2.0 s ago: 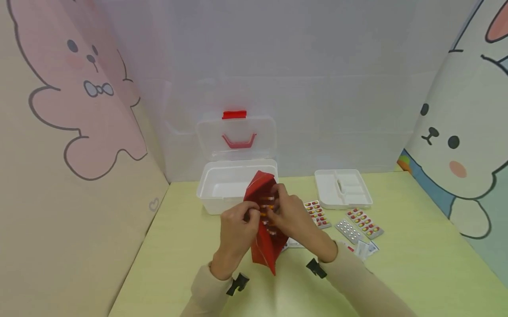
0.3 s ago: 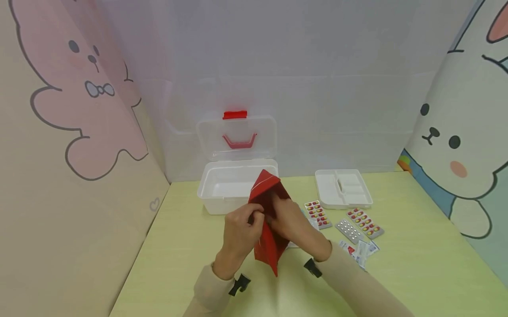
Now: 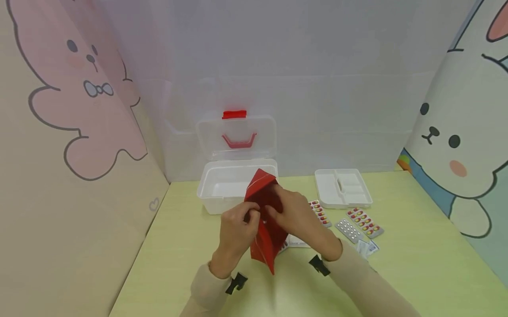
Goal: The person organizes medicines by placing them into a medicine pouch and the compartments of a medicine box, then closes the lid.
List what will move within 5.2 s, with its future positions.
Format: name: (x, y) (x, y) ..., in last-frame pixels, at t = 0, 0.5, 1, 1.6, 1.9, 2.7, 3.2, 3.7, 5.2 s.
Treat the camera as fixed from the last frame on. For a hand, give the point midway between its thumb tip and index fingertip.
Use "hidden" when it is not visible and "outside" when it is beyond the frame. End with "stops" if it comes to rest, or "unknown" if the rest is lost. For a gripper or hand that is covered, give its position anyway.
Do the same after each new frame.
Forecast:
red fabric medicine pouch: (266, 222) (255, 215) (244, 213) (241, 212) (242, 212) (242, 214) (242, 214) (242, 215) (253, 216)
blister pack of dark red capsules: (284, 245) (284, 245) (284, 245) (284, 245) (284, 245) (270, 248) (267, 246) hidden (294, 194)
left hand: (254, 210) (240, 205) (227, 203) (224, 204) (225, 204) (225, 205) (225, 206) (224, 207) (236, 207)
right hand: (268, 201) (286, 187) (282, 210) (270, 237) (271, 247) (272, 249) (269, 251) (268, 245) (287, 191)

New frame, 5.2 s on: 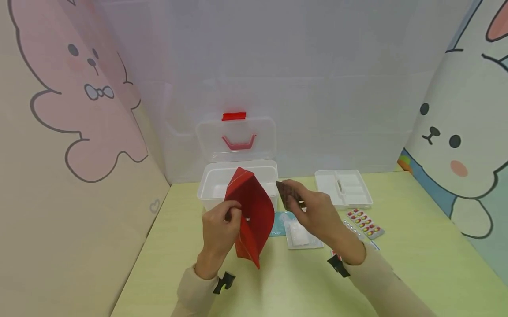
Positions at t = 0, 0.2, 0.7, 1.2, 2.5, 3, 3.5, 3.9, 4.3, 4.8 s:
red fabric medicine pouch: (252, 217) (258, 217) (264, 219) (267, 221) (271, 225) (268, 225) (266, 221) (258, 220) (251, 220) (249, 220)
blister pack of dark red capsules: (288, 195) (283, 196) (274, 203) hidden hidden hidden hidden hidden hidden hidden
left hand: (235, 208) (241, 208) (252, 209) (256, 210) (262, 213) (258, 212) (250, 211) (242, 210) (235, 211) (233, 212)
right hand: (286, 192) (280, 195) (268, 200) (269, 204) (266, 215) (266, 206) (286, 190) (292, 195) (293, 219) (299, 236)

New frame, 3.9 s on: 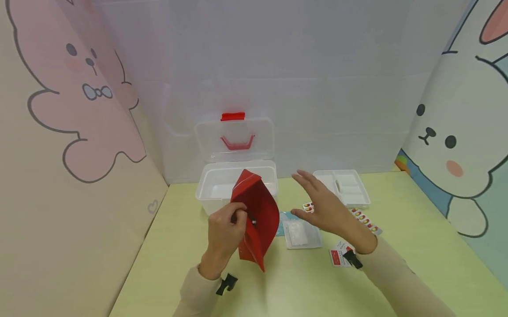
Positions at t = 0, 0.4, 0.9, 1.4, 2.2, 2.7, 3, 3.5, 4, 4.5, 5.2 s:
white surgical dressing packet: (301, 233) (301, 233) (296, 233) (295, 233) (290, 217) (291, 188) (292, 184) (271, 200) (254, 208) (251, 206) (253, 212)
right hand: (292, 194) (292, 219) (298, 235) (299, 239) (296, 220) (298, 193) (299, 188) (278, 200) (260, 210) (255, 214) (254, 216)

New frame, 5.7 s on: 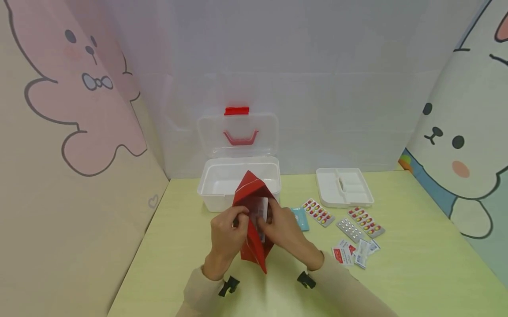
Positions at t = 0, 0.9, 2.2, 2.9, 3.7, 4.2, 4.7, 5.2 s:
blister pack of red-and-yellow capsules: (319, 212) (319, 212) (312, 212) (314, 212) (313, 202) (315, 186) (312, 190) (291, 208)
right hand: (261, 212) (276, 197) (310, 214) (315, 214) (317, 200) (317, 185) (314, 183) (291, 195)

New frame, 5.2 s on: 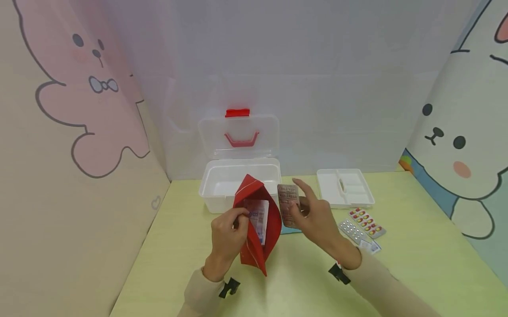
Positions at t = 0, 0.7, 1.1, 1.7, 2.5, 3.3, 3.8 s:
red fabric medicine pouch: (256, 225) (257, 227) (259, 228) (261, 229) (254, 226) (238, 218) (240, 218)
white surgical dressing packet: (258, 219) hidden hidden (275, 212) (261, 221) (241, 214) (242, 214)
blister pack of red-and-yellow capsules: (289, 205) (267, 215) hidden hidden hidden hidden hidden
teal sealed packet: (291, 230) (291, 230) (291, 230) (291, 230) (291, 230) (291, 230) (280, 224)
left hand: (243, 214) (247, 217) (250, 218) (252, 219) (243, 216) (222, 208) (223, 209)
right hand: (291, 195) (265, 213) (260, 214) (258, 223) (268, 205) (278, 216) (284, 228)

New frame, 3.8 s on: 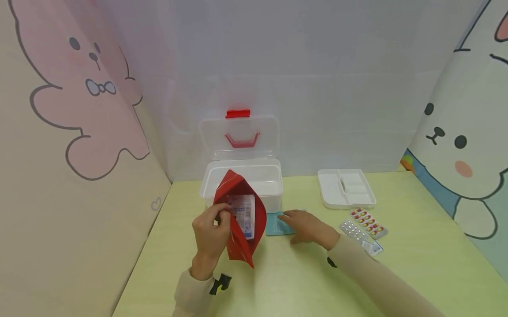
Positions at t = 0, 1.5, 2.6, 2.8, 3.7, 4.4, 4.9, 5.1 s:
red fabric medicine pouch: (241, 218) (242, 219) (250, 217) (252, 216) (266, 215) (277, 217) stops
white surgical dressing packet: (244, 215) (243, 216) (254, 213) (256, 213) hidden (293, 201) stops
teal sealed packet: (283, 224) (291, 225) (328, 194) (329, 198) (304, 210) (296, 208) stops
left hand: (225, 209) (225, 210) (235, 207) (237, 206) (258, 203) (268, 205) stops
right hand: (285, 229) (285, 229) (316, 194) (311, 193) (284, 208) (279, 211) (279, 207) (279, 214)

